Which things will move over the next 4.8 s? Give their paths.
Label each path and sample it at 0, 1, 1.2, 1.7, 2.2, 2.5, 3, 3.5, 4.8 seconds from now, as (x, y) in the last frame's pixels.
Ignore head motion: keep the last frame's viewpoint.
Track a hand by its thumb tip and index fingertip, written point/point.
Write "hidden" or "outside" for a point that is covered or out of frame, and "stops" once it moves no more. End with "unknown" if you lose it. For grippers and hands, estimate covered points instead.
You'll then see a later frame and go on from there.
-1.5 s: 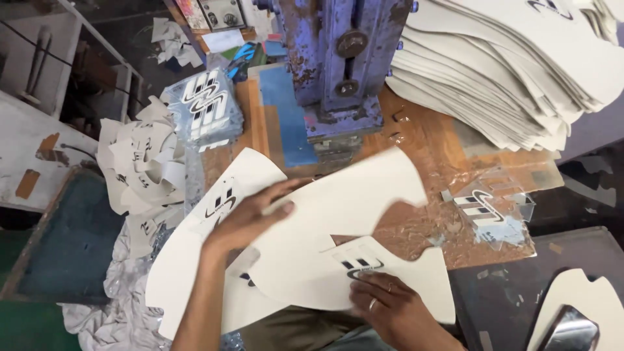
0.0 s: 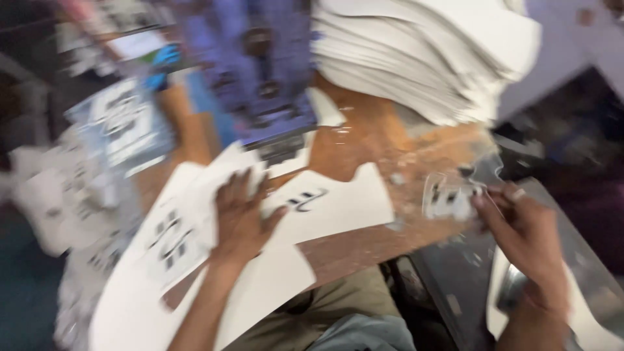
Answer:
white shoe upper panel: (146, 292) (146, 292) (146, 292) (146, 292) (146, 292) (143, 316) (185, 318) (202, 307) hidden
white shoe upper panel: (268, 205) (205, 217) (208, 218) (220, 212) (235, 210) (219, 218) stops
clear logo transfer film: (171, 244) (171, 244) (171, 244) (171, 244) (171, 244) (154, 242) (184, 275) (214, 226) (383, 162)
clear logo transfer film: (450, 197) (284, 160) (283, 163) (283, 165) (284, 165) (156, 259) stops
left hand: (285, 209)/(264, 175) (282, 199)/(256, 169) (284, 199)/(259, 167) (283, 199)/(259, 168) (283, 201)/(259, 170) (232, 209)/(207, 179) (153, 276)/(129, 259) (208, 215)/(188, 202) unknown
right hand: (480, 200)/(480, 190) (315, 144)/(315, 135) (315, 151)/(316, 138) (312, 153)/(313, 138) (312, 153)/(312, 140) (322, 169)/(324, 152) (323, 238)/(322, 223) (239, 201)/(222, 185) (414, 167)/(411, 151)

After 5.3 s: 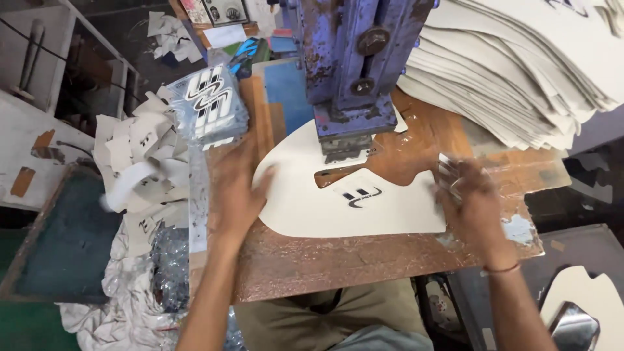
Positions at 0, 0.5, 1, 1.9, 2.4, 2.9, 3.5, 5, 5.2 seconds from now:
white shoe upper panel: (304, 190) (286, 241) (236, 260) (195, 273) stops
white shoe upper panel: (546, 20) (546, 20) outside (346, 227) (320, 200) (342, 185) (310, 179) (299, 182) (307, 177)
clear logo transfer film: (450, 180) (486, 198) (486, 198) (486, 198) (486, 198) (531, 199) (321, 191) (348, 153) (347, 154)
left hand: (270, 170)/(247, 142) (267, 186)/(251, 172) (241, 216)/(210, 190) (345, 217)/(308, 168) (325, 175)/(284, 140) (338, 199)/(326, 165) (331, 198)/(323, 160) (340, 190)/(320, 156) (340, 190)/(320, 155)
right hand: (441, 186)/(449, 172) (507, 149)/(521, 140) outside/(608, 4) (399, 201)/(411, 165) (379, 160)/(394, 128) (534, 220)/(551, 218) (345, 183)/(336, 173) (373, 149)/(373, 134) (374, 150)/(373, 135)

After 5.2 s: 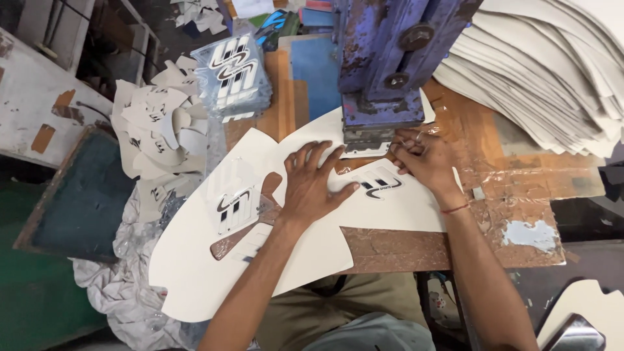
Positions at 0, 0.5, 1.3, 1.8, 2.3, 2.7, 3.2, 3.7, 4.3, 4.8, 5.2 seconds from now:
white shoe upper panel: (203, 261) (203, 261) (277, 256) (271, 259) (251, 247) (112, 129) hidden hidden hidden hidden hidden
white shoe upper panel: (336, 180) (320, 191) (320, 191) (320, 191) (320, 191) (320, 191) (323, 177) (327, 180) (315, 209) (232, 251) (212, 259)
white shoe upper panel: (613, 7) (613, 7) (613, 7) (613, 7) (613, 7) (613, 7) (613, 7) (613, 7) outside (607, 19) (337, 229)
clear logo transfer film: (369, 150) (239, 208) stops
clear logo transfer film: (232, 205) (232, 205) (301, 186) (361, 277) hidden hidden hidden hidden hidden hidden hidden
clear logo transfer film: hidden hidden hidden hidden hidden hidden (228, 63) (428, 220) (515, 217) stops
left hand: (358, 188)/(341, 150) (333, 186)/(318, 148) (291, 181)/(284, 150) (283, 186)/(293, 175) (224, 238)/(192, 206) (182, 172)/(165, 153) (231, 95)/(239, 85) (347, 203)/(342, 171) (308, 149)/(294, 134) (250, 210)/(222, 177) (331, 220)/(320, 174)
right hand: (397, 149)/(398, 133) (403, 155)/(403, 141) (319, 176)/(320, 152) (368, 292)/(357, 286) (334, 323)/(321, 310) (433, 239)/(432, 227) (448, 219)/(441, 211) (430, 220)/(430, 219) (576, 36)/outside (611, 159)/(601, 154) (391, 300)/(387, 286)

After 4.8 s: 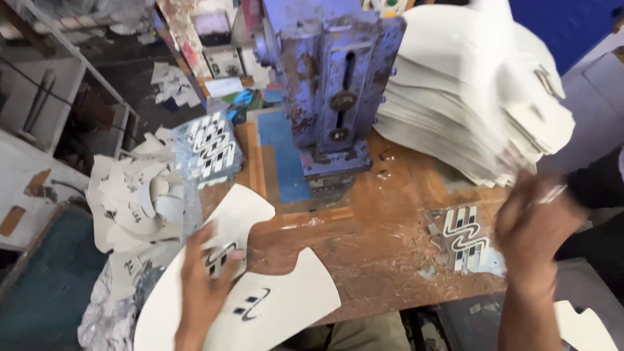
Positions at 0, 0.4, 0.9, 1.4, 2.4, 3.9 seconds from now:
white shoe upper panel: (219, 297) (200, 308) stops
white shoe upper panel: (492, 83) (318, 266) (307, 240) (307, 234) (311, 225) (312, 224)
clear logo transfer film: (466, 238) (466, 238) (466, 238) (466, 238) (332, 195) (336, 196)
left hand: (236, 253)/(210, 225) (311, 257)/(299, 217) (320, 225)/(285, 186) (318, 211)/(283, 180) (324, 227)/(311, 200) (326, 226)/(311, 195)
right hand: (521, 181)/(514, 178) (375, 332)/(370, 318) (365, 211)/(377, 178) (377, 195)/(383, 176) (356, 190)/(355, 179) (358, 194)/(358, 185)

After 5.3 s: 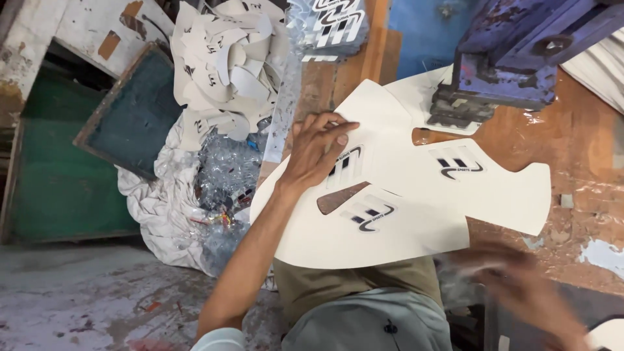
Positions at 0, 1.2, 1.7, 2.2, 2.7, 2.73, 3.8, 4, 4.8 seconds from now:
white shoe upper panel: (434, 161) (404, 143) (398, 149) (362, 180) (301, 191) (303, 190) (276, 199) stops
white shoe upper panel: outside outside outside outside outside (596, 113) (389, 154) (393, 158) (410, 135)
clear logo transfer film: hidden (343, 25) (547, 216) outside outside outside outside outside (446, 164)
left hand: (349, 142)/(357, 130) (334, 74)/(338, 69) (401, 108)/(391, 75) (367, 124)/(353, 103) (321, 168)/(302, 127) (331, 167)/(316, 123) (412, 135)/(397, 78) (415, 139)/(394, 87) (412, 162)/(416, 126)
right hand: (470, 279)/(461, 268) (488, 222)/(491, 213) (552, 223)/(555, 206) outside outside (606, 229)/(607, 206) (474, 144)/(504, 111) (487, 146)/(508, 129) (449, 189)/(444, 165)

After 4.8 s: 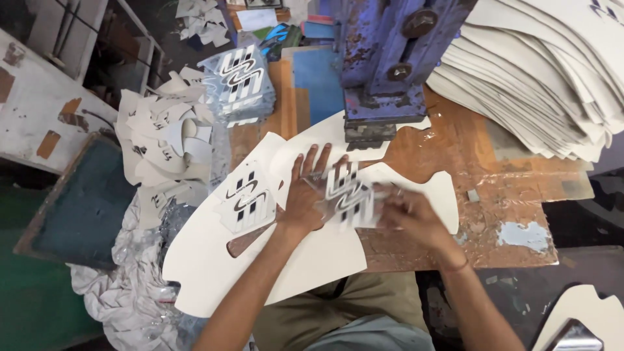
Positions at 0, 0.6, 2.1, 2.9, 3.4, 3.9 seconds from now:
white shoe upper panel: (219, 258) (219, 258) (219, 258) (276, 271) (277, 259) (276, 239)
white shoe upper panel: (336, 171) (334, 183) (339, 182) (349, 190) stops
clear logo transfer film: (245, 200) (245, 200) (245, 200) (278, 225) (301, 208) (334, 254)
clear logo transfer film: (348, 195) (360, 151) (369, 153) hidden hidden hidden
left hand: (347, 193)/(342, 161) (350, 188)/(337, 152) (348, 189)/(338, 153) (267, 212)/(255, 197) (293, 210)/(287, 209) (321, 261)/(318, 248)
right hand: (385, 210)/(377, 189) (389, 154)/(390, 145) (392, 158)/(392, 147) (336, 218)/(336, 203) (314, 193)/(312, 166) (342, 260)/(327, 235)

